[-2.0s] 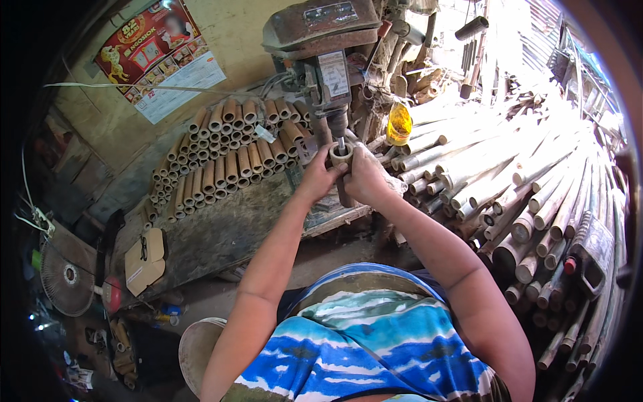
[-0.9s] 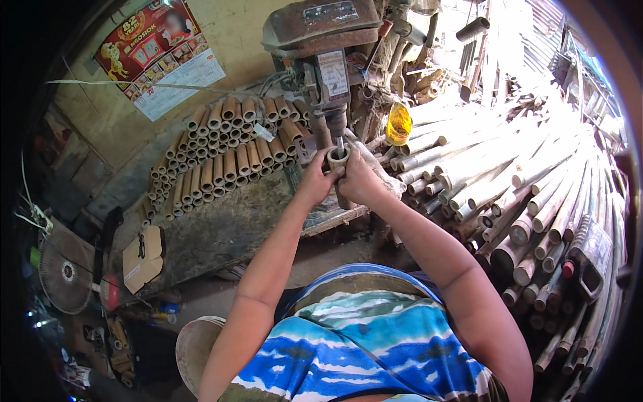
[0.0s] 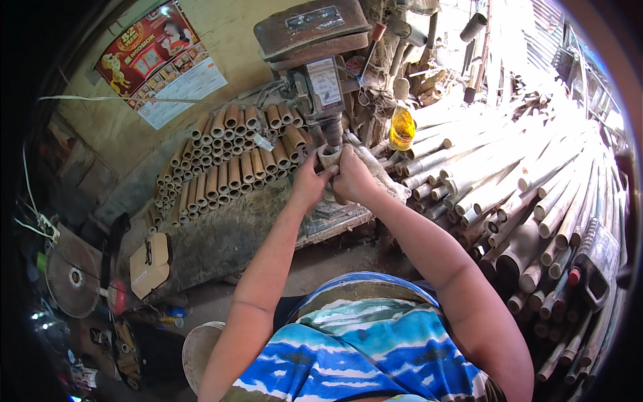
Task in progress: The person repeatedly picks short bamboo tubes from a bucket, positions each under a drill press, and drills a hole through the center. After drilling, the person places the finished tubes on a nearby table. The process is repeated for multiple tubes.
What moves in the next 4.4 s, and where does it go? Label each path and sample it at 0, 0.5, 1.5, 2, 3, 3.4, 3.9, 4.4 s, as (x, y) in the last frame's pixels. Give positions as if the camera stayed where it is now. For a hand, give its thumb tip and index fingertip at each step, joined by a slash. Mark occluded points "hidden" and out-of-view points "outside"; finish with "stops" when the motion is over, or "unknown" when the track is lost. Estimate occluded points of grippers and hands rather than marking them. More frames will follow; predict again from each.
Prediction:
short bamboo tube: (334, 172) (341, 176) (331, 169) (342, 171) (336, 173) (344, 171) (333, 173) (338, 187)
left hand: (336, 168)/(328, 147) (344, 170)/(333, 148) (334, 164)/(326, 142) (344, 165)/(335, 142) (337, 171)/(329, 148) (345, 164)/(340, 146) (338, 171)/(331, 151) (342, 183)/(334, 161)
right hand: (339, 174)/(344, 157) (343, 178)/(351, 160) (336, 170)/(343, 155) (342, 174)/(352, 158) (339, 184)/(348, 161) (347, 175)/(355, 157) (338, 180)/(346, 161) (343, 189)/(349, 171)

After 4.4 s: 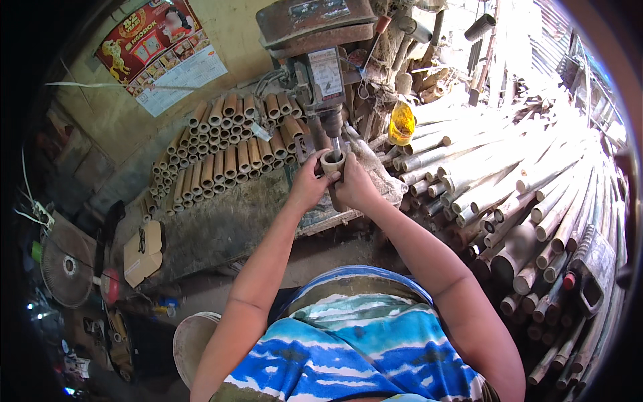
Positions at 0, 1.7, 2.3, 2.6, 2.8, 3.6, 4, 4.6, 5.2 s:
short bamboo tube: (335, 179) (350, 199) (339, 176) (339, 172) (339, 170) (348, 168) (350, 169) (344, 174) (338, 167)
left hand: (339, 175)/(331, 153) (357, 197)/(345, 178) (345, 177)/(331, 156) (345, 173)/(330, 152) (346, 170)/(331, 150) (355, 169)/(338, 146) (357, 172)/(338, 149) (349, 174)/(335, 152) (342, 167)/(329, 144)
right hand: (340, 181)/(346, 164) (353, 201)/(356, 181) (343, 178)/(345, 157) (344, 175)/(342, 153) (347, 172)/(341, 150) (351, 172)/(354, 148) (353, 173)/(355, 146) (349, 174)/(352, 157) (343, 167)/(344, 146)

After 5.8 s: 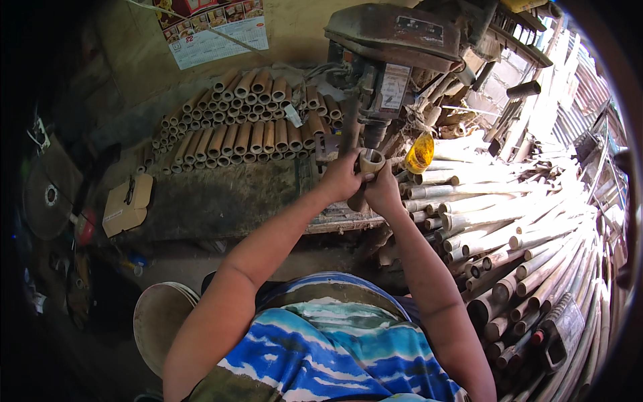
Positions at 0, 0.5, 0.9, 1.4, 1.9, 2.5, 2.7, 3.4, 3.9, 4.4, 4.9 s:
short bamboo tube: (366, 177) (354, 178) (366, 177) (356, 167) (355, 179) (353, 185) (349, 178) (348, 169) (361, 176) (365, 169) (358, 163)
left hand: (368, 177)/(362, 151) (357, 179)/(352, 153) (368, 176)/(363, 151) (357, 171)/(354, 148) (353, 180)/(354, 158) (354, 186)/(352, 163) (350, 181)/(348, 159) (349, 176)/(345, 152) (362, 176)/(360, 153) (364, 169)/(362, 149) (356, 165)/(354, 145)
right hand: (367, 178)/(377, 160) (355, 181)/(366, 165) (369, 177)/(380, 164) (356, 172)/(369, 158) (352, 186)/(368, 171) (354, 195)/(366, 178) (347, 189)/(361, 172) (351, 182)/(363, 165) (364, 182)/(376, 169) (366, 173)/(379, 160) (357, 172)/(370, 160)

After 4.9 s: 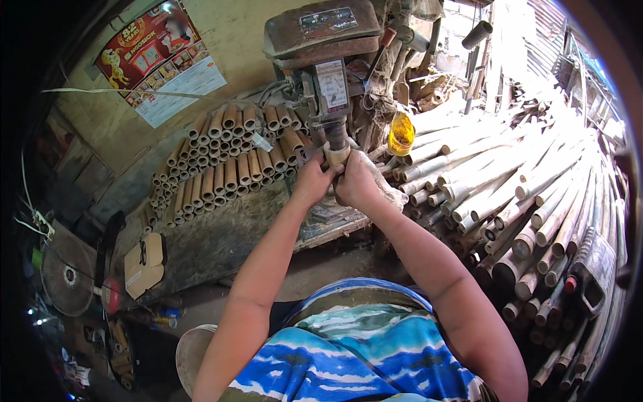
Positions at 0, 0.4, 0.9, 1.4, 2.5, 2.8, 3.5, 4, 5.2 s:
short bamboo tube: (339, 165) (341, 181) (349, 181) (338, 169) (348, 171) (334, 169) (348, 210) (362, 235) (367, 232)
left hand: (337, 168)/(330, 149) (345, 182)/(333, 158) (353, 180)/(342, 157) (338, 172)/(331, 152) (351, 167)/(342, 145) (338, 172)/(330, 150) (343, 208)/(338, 188) (355, 247)/(351, 222) (366, 254)/(351, 223)
right hand: (339, 175)/(348, 159) (344, 190)/(352, 174) (351, 186)/(360, 170) (339, 177)/(350, 163) (349, 175)/(357, 158) (338, 180)/(347, 165) (344, 210)/(354, 189) (364, 247)/(362, 217) (391, 215)/(379, 221)

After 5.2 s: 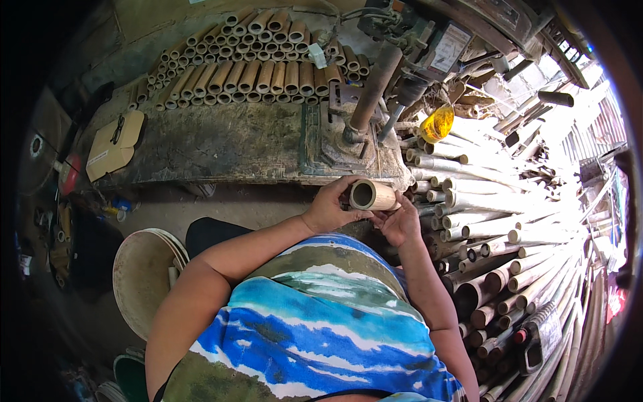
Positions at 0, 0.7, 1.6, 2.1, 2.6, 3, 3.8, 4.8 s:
short bamboo tube: (373, 196) (368, 191) (157, 112) (166, 90) (170, 84) stops
left hand: (367, 218)/(366, 180) (370, 208)/(360, 176) (174, 119)/(171, 127) (165, 99)/(151, 104) (152, 97)/(156, 102) (107, 187)/(117, 175) (212, 279)/(203, 272) (161, 296)/(163, 281)
right hand: (400, 190)/(384, 191) (377, 193)/(358, 214) (361, 208)/(361, 218) (372, 221)/(370, 229) (364, 219)/(364, 227) (362, 208)/(365, 215) (384, 215)/(387, 221) (363, 227)/(366, 230)

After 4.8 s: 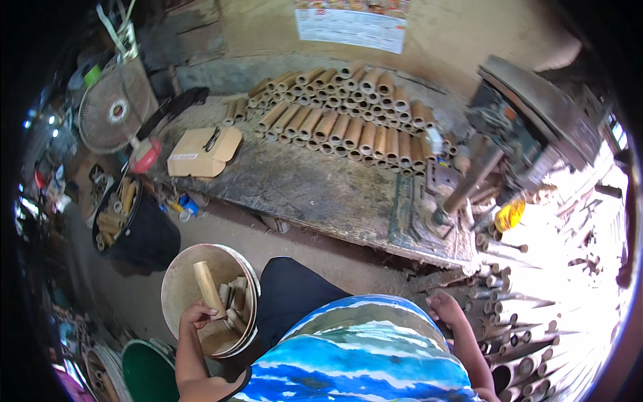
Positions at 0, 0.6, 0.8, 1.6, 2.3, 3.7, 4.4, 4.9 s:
short bamboo tube: (209, 289) (428, 255) (438, 244) (464, 223) (469, 216) (468, 209) (466, 210) (471, 222)
left hand: (214, 310)/(219, 296) (425, 269)/(430, 243) (437, 247)/(441, 225) (462, 227)/(466, 200) (468, 224)/(472, 194) (471, 218)/(474, 186) (459, 219)/(465, 190) (465, 225)/(473, 198)
right hand: (428, 301)/(430, 304) (429, 256)/(443, 242) (439, 243)/(453, 233) (468, 222)/(479, 213) (473, 217)/(485, 210) (469, 211)/(486, 200) (471, 217)/(485, 207) (473, 226)/(488, 213)

